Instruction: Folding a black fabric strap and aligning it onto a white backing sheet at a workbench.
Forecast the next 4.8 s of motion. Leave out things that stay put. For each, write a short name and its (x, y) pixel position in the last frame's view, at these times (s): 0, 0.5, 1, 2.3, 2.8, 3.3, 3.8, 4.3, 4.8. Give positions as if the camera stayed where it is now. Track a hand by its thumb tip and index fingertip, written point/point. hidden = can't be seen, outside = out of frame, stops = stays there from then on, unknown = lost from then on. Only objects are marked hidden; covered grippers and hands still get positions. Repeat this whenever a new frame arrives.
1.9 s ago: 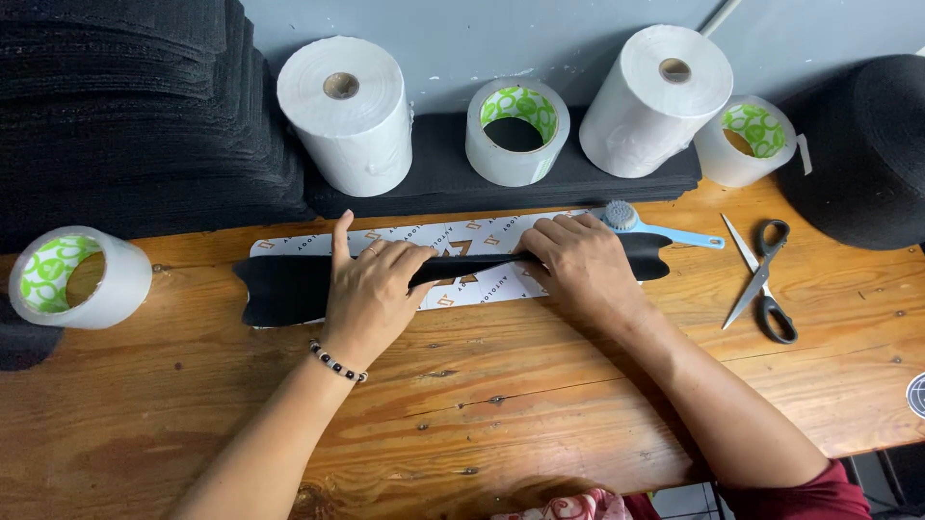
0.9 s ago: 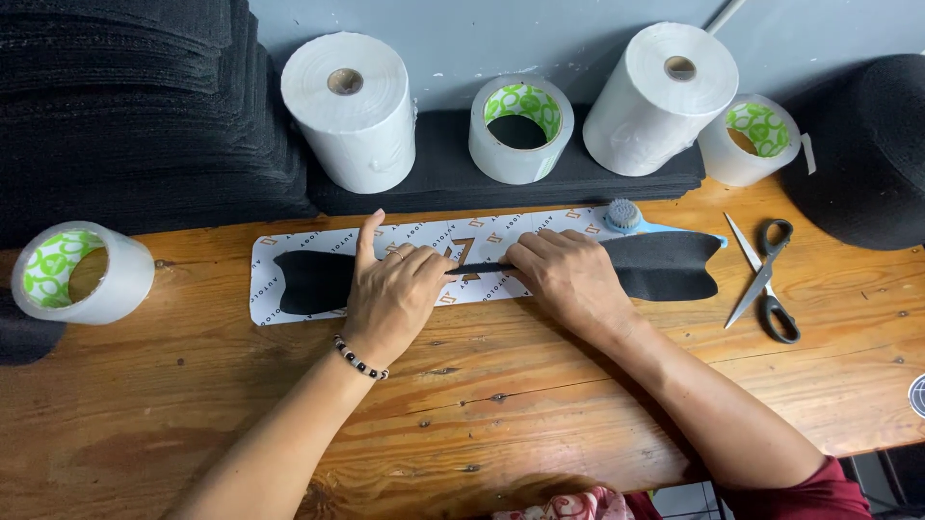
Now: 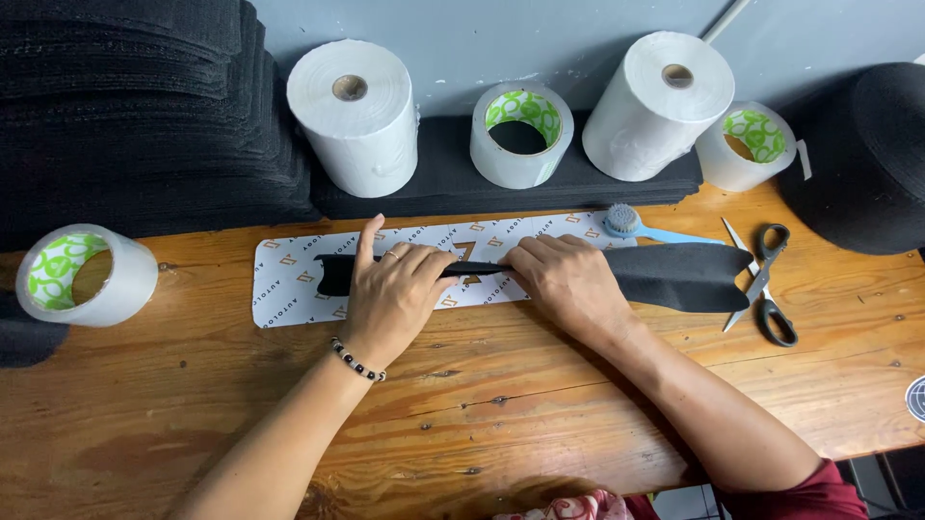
black fabric strap: (532, 269) (536, 267) (558, 272) (568, 262) (567, 256) (573, 254) (572, 254) (570, 262) (568, 266)
left hand: (454, 275)/(450, 260) (448, 272)/(446, 259) (466, 277)/(464, 265) (435, 264)/(429, 261) (420, 256)/(414, 253) (413, 259)/(413, 237) (403, 262)/(408, 235) (435, 268)/(431, 265) (447, 270)/(440, 268)
right hand: (512, 267)/(523, 271) (517, 264)/(526, 267) (512, 275)/(514, 271) (521, 259)/(528, 260) (533, 253)/(535, 249) (536, 252)/(538, 245) (536, 250)/(538, 247) (517, 258)/(523, 261) (513, 260)/(518, 266)

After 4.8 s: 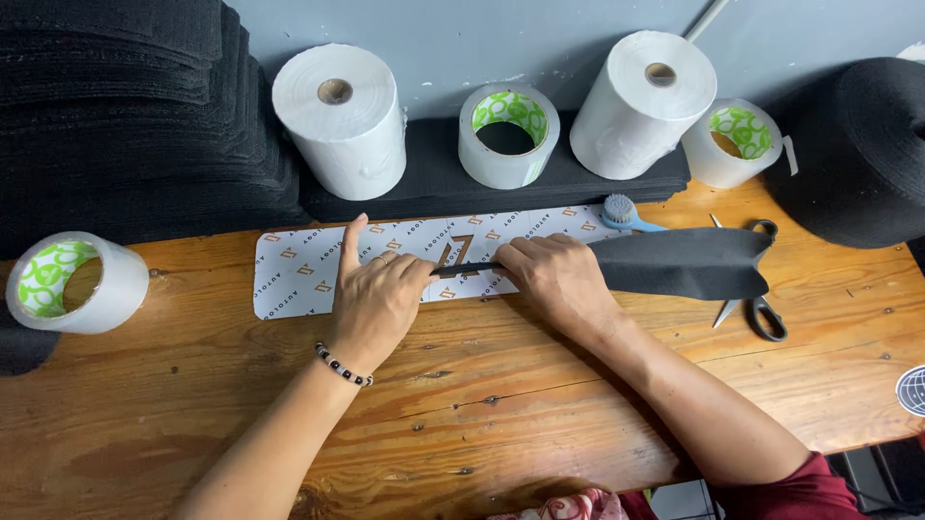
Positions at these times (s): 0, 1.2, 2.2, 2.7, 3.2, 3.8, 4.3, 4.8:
black fabric strap: (556, 264) (501, 267) (443, 253) (427, 263) (436, 256) stops
left hand: (437, 271)/(430, 269) (428, 269)/(427, 264) (391, 255)/(374, 250) (362, 271)/(350, 264) (347, 286)/(350, 229) (323, 286)/(319, 249) (305, 294)/(308, 272) (302, 292)/(302, 253)
right hand: (502, 259)/(507, 265) (495, 264)/(501, 264) (525, 261)/(534, 246) (573, 262)/(585, 252) (573, 263)/(575, 220) (598, 248)/(597, 232) (596, 263)/(598, 245) (607, 260)/(601, 232)

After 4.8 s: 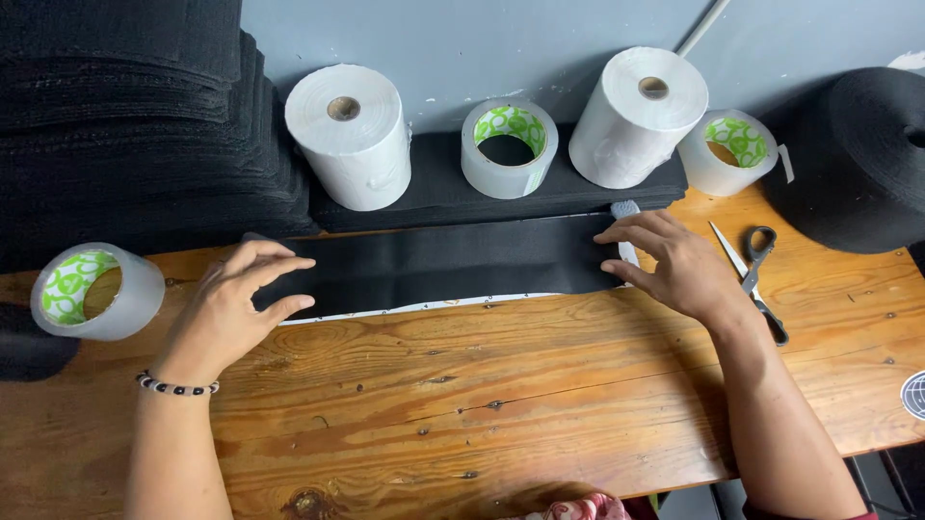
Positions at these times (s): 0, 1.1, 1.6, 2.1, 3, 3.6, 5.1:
black fabric strap: (439, 264) (439, 260) (435, 249) (444, 259) (451, 270) (449, 270) (451, 280)
left hand: (308, 301)/(309, 263) (255, 322)/(290, 285) (250, 257)/(225, 236) (275, 286)/(275, 237) (276, 289)/(267, 279) (244, 275)/(276, 278) (396, 290)/(439, 261)
right hand: (606, 268)/(599, 240) (635, 240)/(643, 225) (642, 231)/(651, 233) (631, 238)/(639, 233) (636, 247)/(632, 243) (631, 244)/(625, 249) (640, 241)/(604, 246)

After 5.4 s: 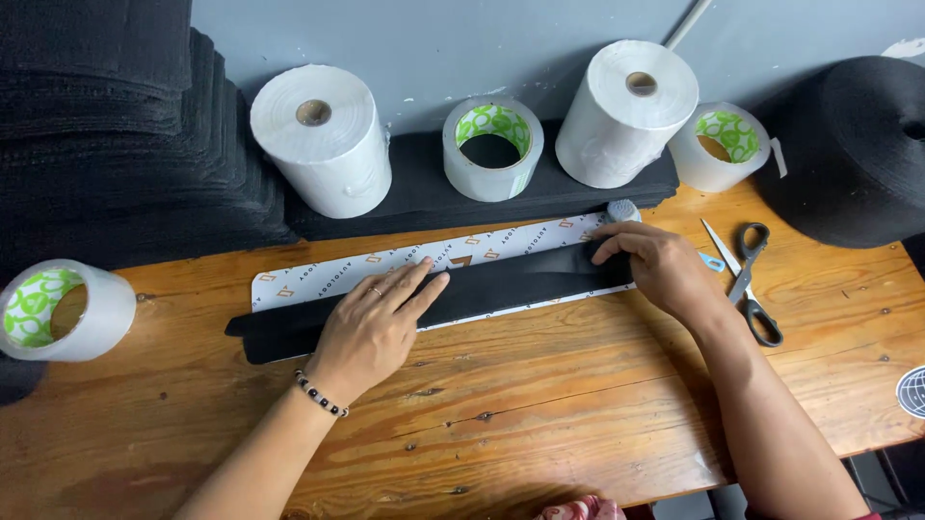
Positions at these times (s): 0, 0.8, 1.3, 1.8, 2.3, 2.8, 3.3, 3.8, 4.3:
black fabric strap: (442, 295) (437, 288) (440, 287) (437, 288) (439, 286) (428, 307) (432, 309) (436, 306) (444, 287)
left hand: (412, 311)/(448, 276) (425, 313)/(446, 276) (421, 312)/(439, 261) (358, 329)/(348, 265) (340, 324)/(334, 257) (266, 282)/(264, 256) (258, 299)/(253, 267) (273, 317)/(259, 312) (252, 292)/(248, 280)
right hand: (635, 251)/(601, 259) (535, 314)/(520, 252) (538, 311)/(526, 249) (560, 309)/(561, 238) (566, 298)/(567, 235) (585, 290)/(588, 211) (595, 277)/(592, 233) (602, 265)/(627, 251) (612, 242)/(635, 236)

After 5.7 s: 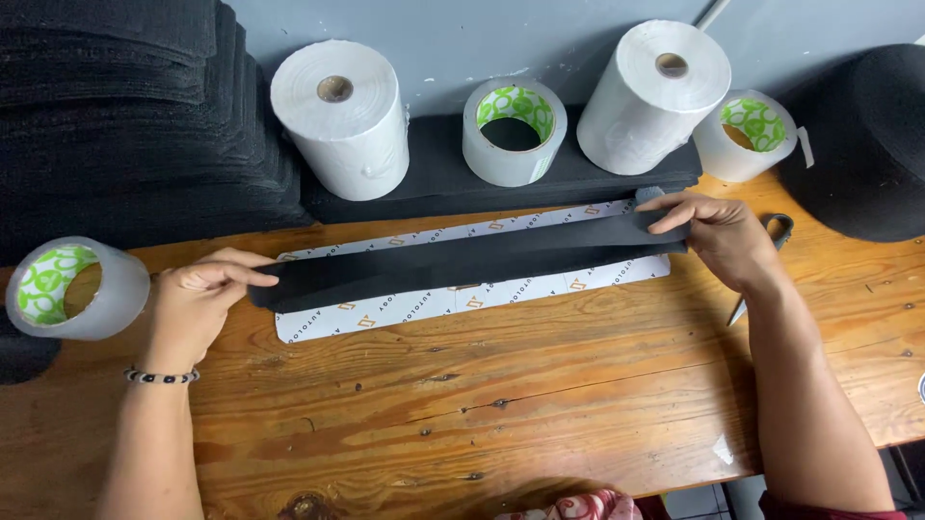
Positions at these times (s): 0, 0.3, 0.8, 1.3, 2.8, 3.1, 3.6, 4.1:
black fabric strap: (467, 260) (465, 253) (453, 256) (455, 251) (463, 269) (459, 263) (442, 274) (440, 275)
left hand: (246, 280)/(273, 282) (264, 267)/(268, 250) (241, 280)/(260, 280) (269, 264)/(247, 272) (321, 295)/(329, 250) (324, 301)/(323, 277) (334, 303)/(351, 272) (312, 299)/(342, 274)
right hand: (685, 240)/(656, 232) (662, 228)/(649, 231) (685, 243)/(642, 240) (659, 250)/(636, 241) (601, 287)/(585, 222) (607, 271)/(587, 230) (579, 271)/(572, 242) (587, 274)/(592, 245)

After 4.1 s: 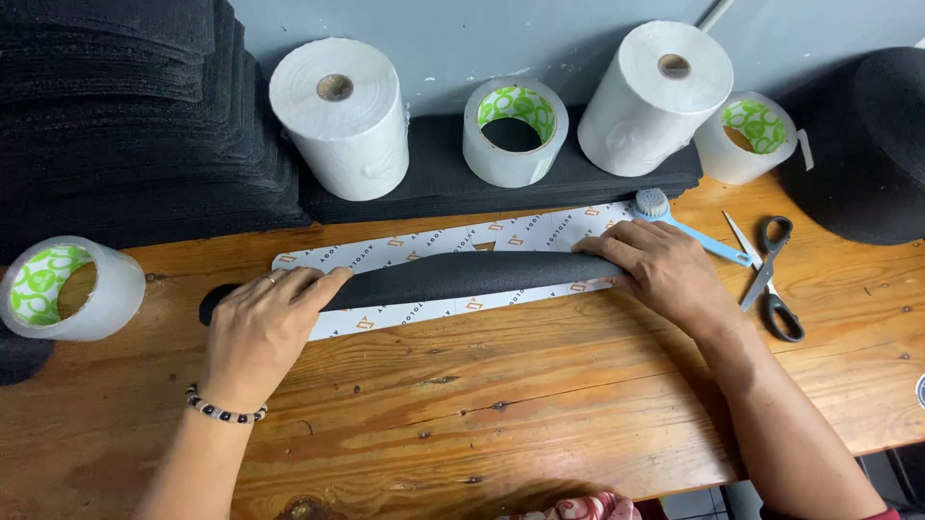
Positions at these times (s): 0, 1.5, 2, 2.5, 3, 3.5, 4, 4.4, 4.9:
black fabric strap: (439, 276) (463, 270) (458, 256) (433, 265) (453, 276) (401, 264) (430, 277) (475, 273) (510, 270)
left hand: (310, 300)/(340, 275) (326, 282)/(334, 259) (468, 279)/(454, 215) (454, 270)/(465, 255) (464, 275)/(468, 282) (400, 270)/(398, 257) (440, 279)/(442, 269) (446, 279)/(443, 272) (344, 283)/(345, 273)
right hand: (587, 276)/(592, 247) (607, 253)/(615, 241) (588, 233)/(598, 221) (541, 295)/(549, 238) (495, 278)/(499, 266) (598, 251)/(613, 247) (565, 279)/(566, 222) (517, 269)/(530, 268) (575, 265)/(589, 258)

